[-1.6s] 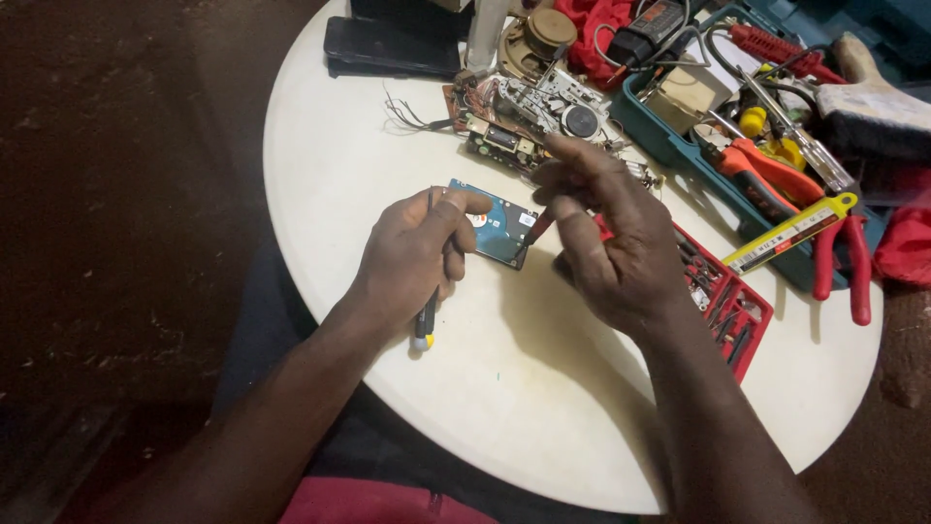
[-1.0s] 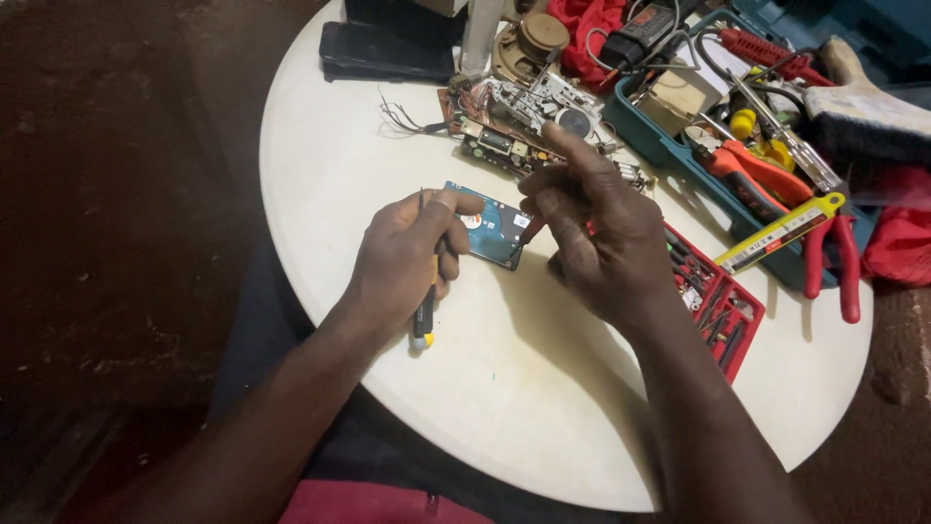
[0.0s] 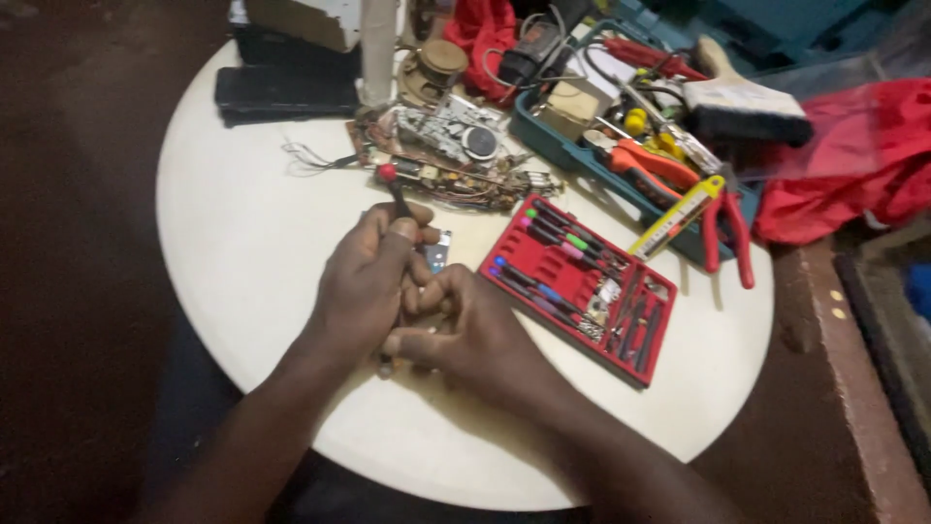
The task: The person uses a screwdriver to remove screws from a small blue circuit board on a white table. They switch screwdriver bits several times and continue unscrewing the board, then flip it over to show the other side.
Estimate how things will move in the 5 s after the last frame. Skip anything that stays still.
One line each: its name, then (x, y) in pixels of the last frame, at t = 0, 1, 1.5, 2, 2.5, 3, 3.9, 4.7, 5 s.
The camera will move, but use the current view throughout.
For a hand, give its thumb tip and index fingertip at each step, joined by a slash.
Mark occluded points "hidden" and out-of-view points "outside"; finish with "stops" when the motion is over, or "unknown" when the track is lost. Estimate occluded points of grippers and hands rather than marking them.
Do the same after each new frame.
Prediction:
small blue circuit board (hard drive): (435, 253) (429, 261) (429, 258) (428, 259) (430, 260) (429, 260) (373, 223) (426, 262) (428, 282)
red-capped precision screwdriver: (406, 214) (395, 220) (395, 219) (392, 221) (393, 221) (395, 219) (449, 222) (448, 214) (476, 209)
yellow-capped precision screwdriver: (479, 308) (623, 245) (574, 243) (643, 279) (589, 240) (555, 253) hidden (512, 242) (512, 242)
grey-capped precision screwdriver: (390, 354) (588, 241) (542, 241) (556, 269) (546, 277) (546, 277) hidden hidden hidden
left hand: (405, 220)/(430, 224) (396, 230)/(426, 230) (395, 231)/(425, 230) (396, 228)/(417, 225) (395, 229)/(420, 230) (397, 231)/(423, 232) (447, 238)/(460, 209) (446, 251)/(463, 235) (481, 255)/(490, 231)
right hand: (369, 363)/(409, 321) (582, 263)/(583, 242) (519, 262)/(526, 235) (599, 283)/(600, 290) (558, 244)/(589, 260) (555, 271)/(548, 237) (465, 220)/(475, 179) (441, 222)/(443, 160) (443, 209)/(483, 165)

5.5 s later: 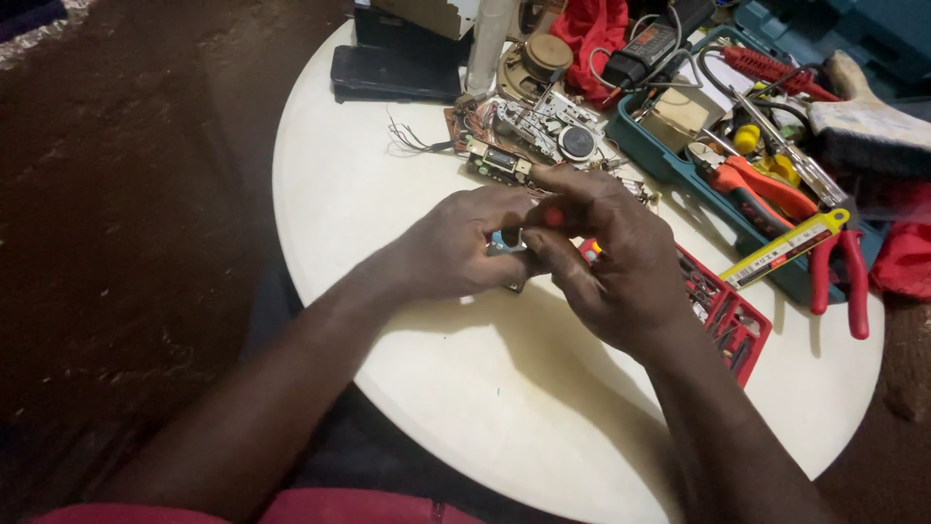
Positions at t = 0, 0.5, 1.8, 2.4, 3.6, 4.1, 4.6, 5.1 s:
small blue circuit board (hard drive): (499, 247) (508, 284) (502, 252) (503, 248) (485, 247) stops
red-capped precision screwdriver: (537, 231) (552, 224) (566, 236) (609, 218) (567, 226) (564, 229) (553, 227) (546, 231)
left hand: (530, 264)/(544, 240) (557, 270)/(543, 246) (499, 279)/(513, 270) (506, 267)/(498, 287) (474, 312)/(489, 287) (485, 328)/(488, 299) (481, 319)/(488, 297) (480, 316)/(491, 292)
right hand: (534, 233)/(542, 177) (543, 216)/(560, 215) (588, 212)/(586, 159) (637, 187)/(637, 142) (572, 204)/(576, 200) (565, 206)/(571, 204) (533, 205)/(567, 215) (529, 212)/(547, 215)

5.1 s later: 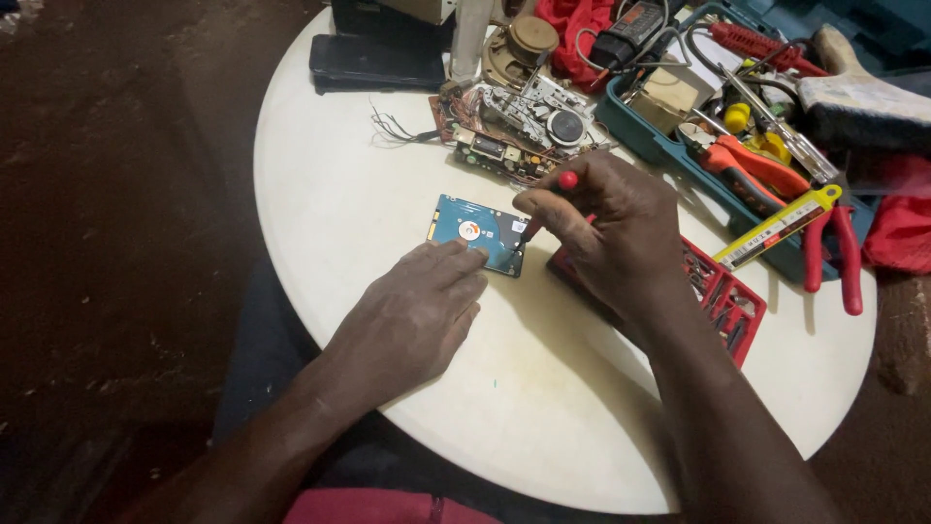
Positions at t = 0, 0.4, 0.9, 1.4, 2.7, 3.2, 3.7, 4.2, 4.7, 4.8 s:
small blue circuit board (hard drive): (479, 234) (473, 236) (475, 238) (502, 262) (501, 267) (495, 259) (496, 259) (503, 254) stops
red-capped precision screwdriver: (538, 218) (506, 226) (533, 214) (547, 209) (550, 203) (544, 196) (543, 208) (548, 216) (558, 220) (560, 221)
left hand: (475, 308)/(485, 283) (476, 301)/(480, 299) (473, 303)/(475, 290) (535, 236)/(554, 247) (550, 239)/(531, 222) (542, 238)/(518, 224) (539, 232)/(553, 212) (504, 237)/(512, 234) (504, 254)/(508, 253) (504, 253)/(511, 253)
right hand: (519, 200)/(539, 201) (488, 218)/(477, 202) (534, 209)/(523, 184) (553, 212)/(531, 205) (524, 197)/(532, 192) (555, 175)/(583, 106) (551, 194)/(547, 128) (571, 212)/(552, 152) (591, 213)/(557, 190) (579, 211)/(561, 187)

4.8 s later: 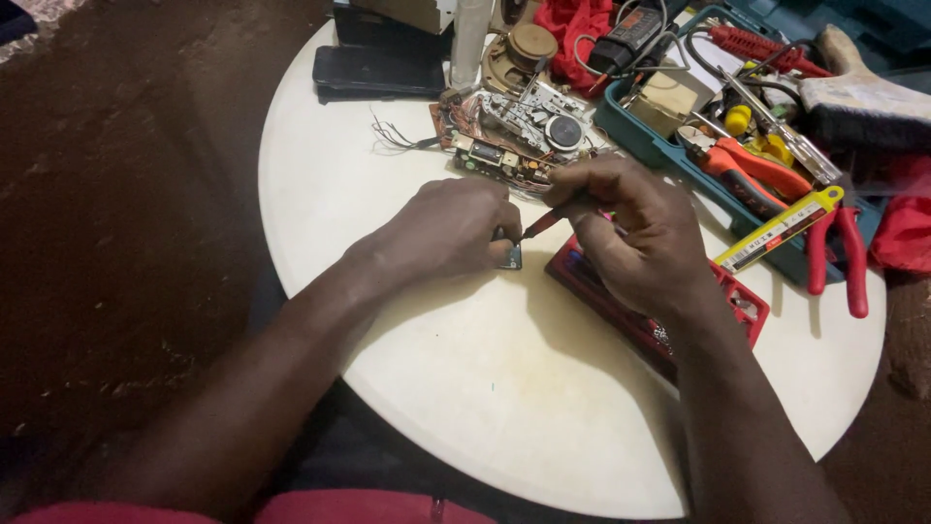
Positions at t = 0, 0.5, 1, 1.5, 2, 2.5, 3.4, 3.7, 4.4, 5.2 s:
small blue circuit board (hard drive): (508, 252) (490, 244) (470, 235) (470, 235) (483, 246) (484, 247) (485, 244) (497, 251) (489, 253) (490, 255)
red-capped precision screwdriver: (556, 214) (631, 176) (708, 161) (678, 162) (536, 195) (519, 200) (502, 209) (502, 199) (499, 187) (522, 188)
left hand: (503, 247)/(511, 248) (528, 235)/(518, 250) (617, 247)/(595, 263) (522, 183)/(534, 179) (455, 274)/(452, 228) (456, 273)/(454, 224) (459, 269)/(458, 221) (488, 230)/(501, 217) (495, 216)/(496, 223) (519, 228)/(482, 210)
right hand: (574, 204)/(556, 180) (669, 161)/(678, 126) (752, 148)/(781, 103) (705, 144)/(762, 81) (547, 169)/(544, 169) (523, 174)/(529, 172) (498, 206)/(485, 187) (505, 185)/(497, 123) (511, 182)/(510, 114) (490, 190)/(519, 178)

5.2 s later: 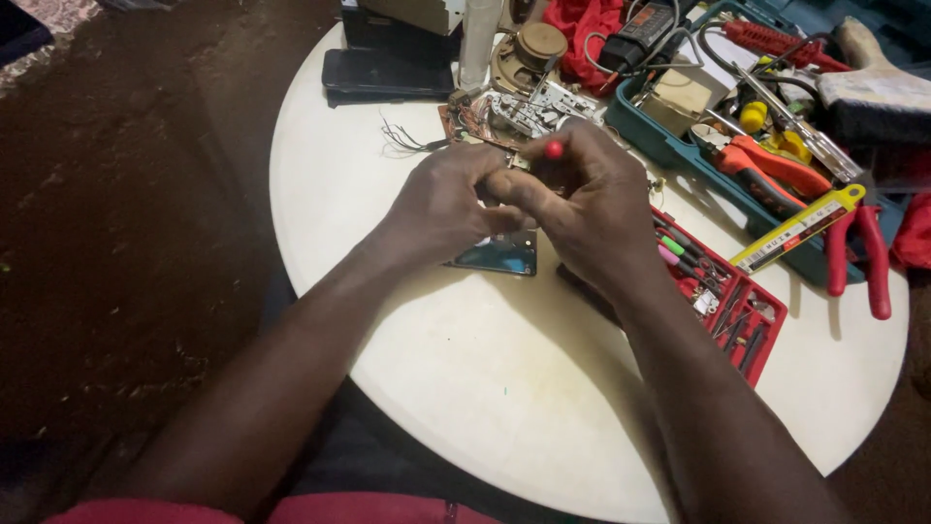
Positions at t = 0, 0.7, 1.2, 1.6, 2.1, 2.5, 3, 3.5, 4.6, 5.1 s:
red-capped precision screwdriver: (529, 182) (519, 191) (514, 199) (537, 200) (626, 151) (719, 128) (686, 135) (501, 187) stops
left hand: (526, 224)/(489, 205) (517, 220)/(501, 197) (504, 239)/(489, 245) (513, 229)/(488, 241) (508, 213)/(505, 229) (633, 264)/(610, 279) (570, 191)/(576, 195) (459, 234)/(462, 222) stops
right hand: (497, 185)/(527, 172) (521, 191)/(521, 120) (526, 199)/(514, 164) (551, 196)/(538, 170) (647, 142)/(638, 126) (743, 119)/(743, 106) (710, 120)/(710, 110) (507, 176)/(505, 173) stops

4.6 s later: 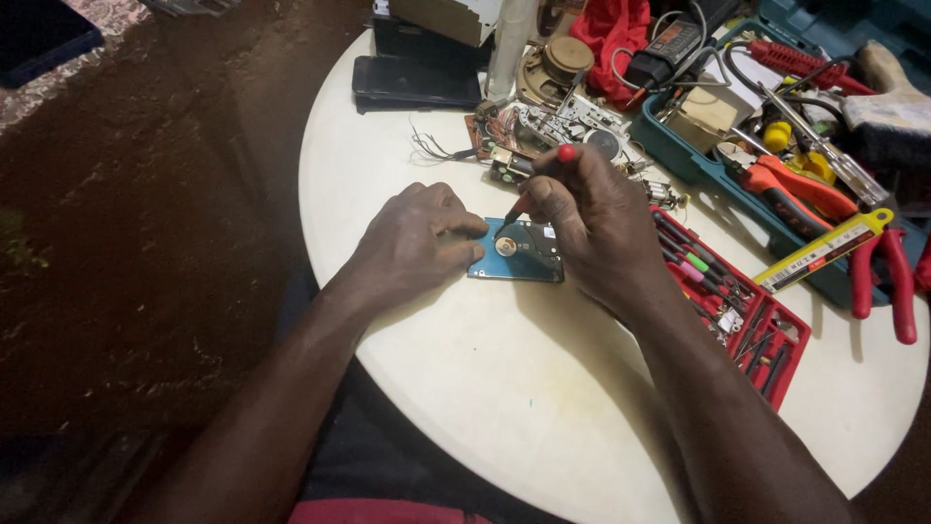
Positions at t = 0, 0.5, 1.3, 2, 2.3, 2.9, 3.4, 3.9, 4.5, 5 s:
red-capped precision screwdriver: (528, 195) (527, 196) (504, 198) (518, 194) (517, 188) (526, 187) (525, 187) (519, 185) (525, 202) (535, 198)
left hand: (479, 246)/(490, 228) (478, 243)/(488, 228) (495, 232)/(500, 209) (535, 217)/(512, 190) (520, 208)/(527, 201) (537, 217)/(508, 217) (517, 219)/(511, 205) (519, 222)/(494, 208) (496, 241)/(476, 240) (508, 233)/(488, 238)
right hand: (536, 181)/(532, 186) (533, 180)/(533, 181) (502, 198)/(480, 185) (517, 169)/(521, 141) (526, 166)/(522, 105) (521, 167)/(528, 121) (505, 169)/(524, 123) (492, 188)/(510, 157) (531, 201)/(511, 174) (533, 206)/(523, 166)

